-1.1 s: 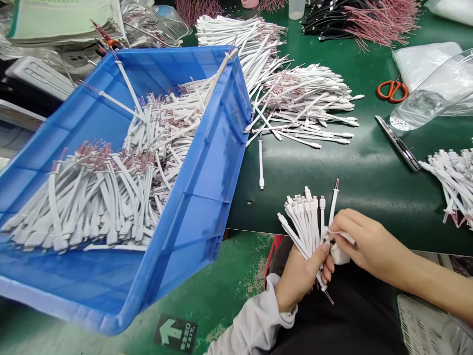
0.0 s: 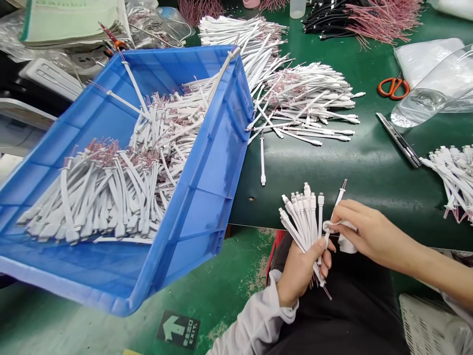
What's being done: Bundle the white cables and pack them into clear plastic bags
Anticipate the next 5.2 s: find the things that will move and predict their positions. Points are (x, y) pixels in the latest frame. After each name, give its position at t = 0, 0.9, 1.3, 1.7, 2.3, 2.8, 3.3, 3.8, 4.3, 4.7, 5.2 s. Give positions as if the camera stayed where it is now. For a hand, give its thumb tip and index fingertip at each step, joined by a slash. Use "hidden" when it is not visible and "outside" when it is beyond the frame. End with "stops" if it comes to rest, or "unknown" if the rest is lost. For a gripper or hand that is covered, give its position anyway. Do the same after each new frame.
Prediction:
white wiping cloth: (345, 239) (343, 232) (342, 240) (349, 223) (385, 138) hidden hidden hidden hidden hidden hidden
small bunch of white cables: (307, 226) (306, 226) (305, 226) (306, 226) (305, 180) (346, 112) (345, 124) (347, 125) (349, 128) (350, 130) (344, 128)
left hand: (327, 238)/(332, 249) (325, 238)/(330, 251) (325, 238)/(330, 250) (326, 240)/(329, 253) (327, 191)/(332, 188) (378, 125)/(365, 119) (361, 132)/(354, 142) (372, 135)/(354, 139) (369, 134)/(355, 142) (372, 136)/(359, 142) (360, 132)/(351, 138)
right hand: (335, 225)/(338, 232) (331, 220)/(334, 226) (328, 226)/(334, 232) (340, 207)/(342, 207) (352, 182)/(344, 184) (378, 102)/(365, 106) (389, 99)/(376, 115) (384, 102)/(364, 116) (384, 102)/(372, 121) (379, 107)/(377, 121) (377, 107)/(370, 124)

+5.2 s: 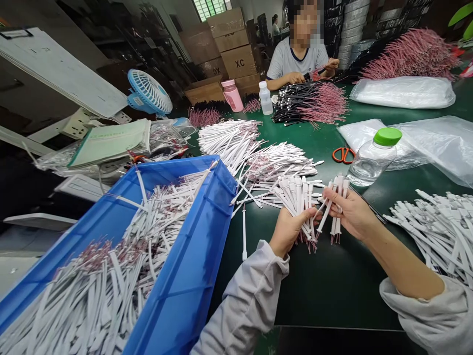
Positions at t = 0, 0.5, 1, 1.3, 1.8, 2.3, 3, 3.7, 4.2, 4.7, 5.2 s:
small bunch of white cables: (307, 204) (313, 208) (313, 210) (316, 211) (317, 212) (318, 210) (321, 209) (324, 211) (324, 216) stops
left hand: (318, 209)/(316, 208) (319, 207)/(318, 205) (317, 209)/(314, 207) (320, 211)/(318, 210) (318, 210)/(316, 209) (317, 210)/(317, 205) (321, 213)/(314, 215) (317, 214)/(314, 206) (318, 213)/(312, 213) (320, 214)/(315, 217) (309, 213)/(309, 211)
right hand: (323, 189)/(327, 198) (316, 198)/(319, 202) (322, 190)/(315, 193) (317, 197)/(321, 201) (317, 195)/(315, 199) (317, 193)/(320, 195) (318, 196)/(321, 195) (321, 192)/(325, 191) (315, 202)/(316, 199) (313, 202)/(313, 202) (317, 196)/(315, 199)

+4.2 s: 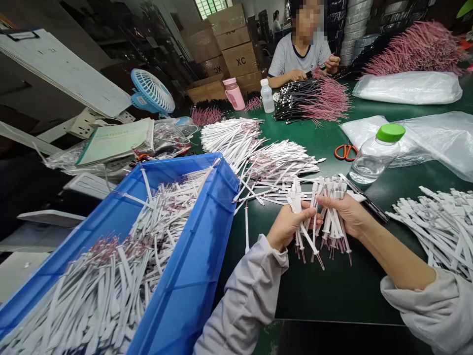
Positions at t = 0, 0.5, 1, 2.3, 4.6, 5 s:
small bunch of white cables: (325, 212) (325, 214) (324, 212) (323, 218) outside (472, 229)
left hand: (320, 209)/(314, 210) (321, 211)/(316, 214) (311, 210)/(311, 208) (318, 213)/(315, 216) (328, 219)/(327, 219) (344, 224)/(341, 224)
right hand: (317, 198)/(318, 196) (315, 199)/(315, 199) (318, 193)/(317, 196) (312, 198)/(312, 197) outside (429, 220)/outside

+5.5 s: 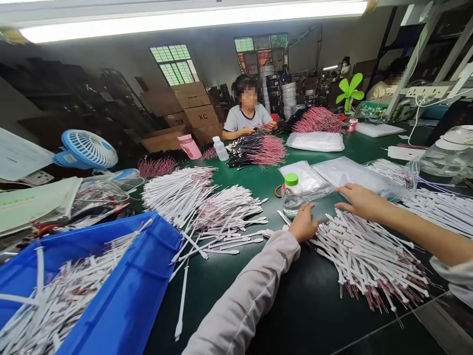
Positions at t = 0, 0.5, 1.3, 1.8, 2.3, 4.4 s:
clear plastic bag: hidden (304, 178) (300, 172) (302, 177) (302, 178) (257, 266)
left hand: (321, 221)/(317, 205) (315, 205)/(321, 195) (305, 178)/(304, 180) (304, 182)/(304, 182) (303, 179)/(303, 179) (314, 286)/(309, 262)
right hand: (337, 203)/(335, 193) (322, 178)/(324, 180) (316, 173)/(317, 177) (313, 172)/(314, 175) (313, 169)/(314, 173) (333, 289)/(317, 262)

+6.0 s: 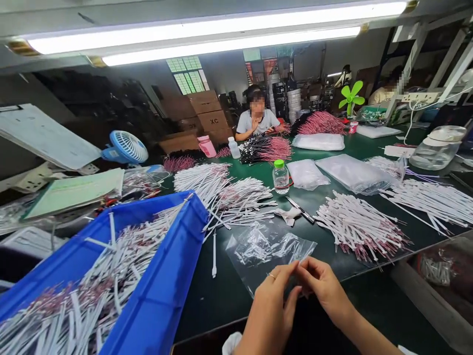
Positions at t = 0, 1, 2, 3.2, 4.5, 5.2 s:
large bundle of white cables: (358, 226) (358, 226) (356, 217) (347, 200) (336, 225) (351, 214)
clear plastic bag: (268, 252) (269, 215) (231, 233) stops
left hand: (295, 289)/(302, 263) (257, 238)/(263, 216) unknown
right hand: (295, 267)/(300, 280) (311, 234)/(312, 243) (349, 208)/(356, 211) unknown

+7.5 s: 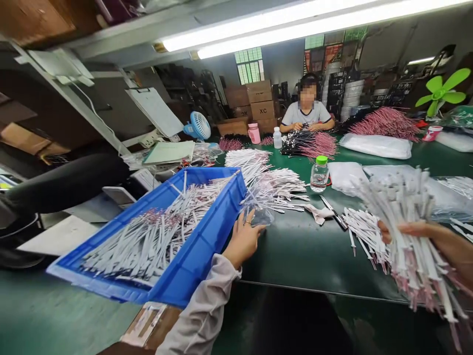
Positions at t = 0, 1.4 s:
large bundle of white cables: (408, 235) (325, 242)
clear plastic bag: (256, 209) (274, 208)
left hand: (254, 234)/(263, 229) (280, 228)/(285, 216)
right hand: (392, 223)/(384, 227) (313, 240)/(313, 238)

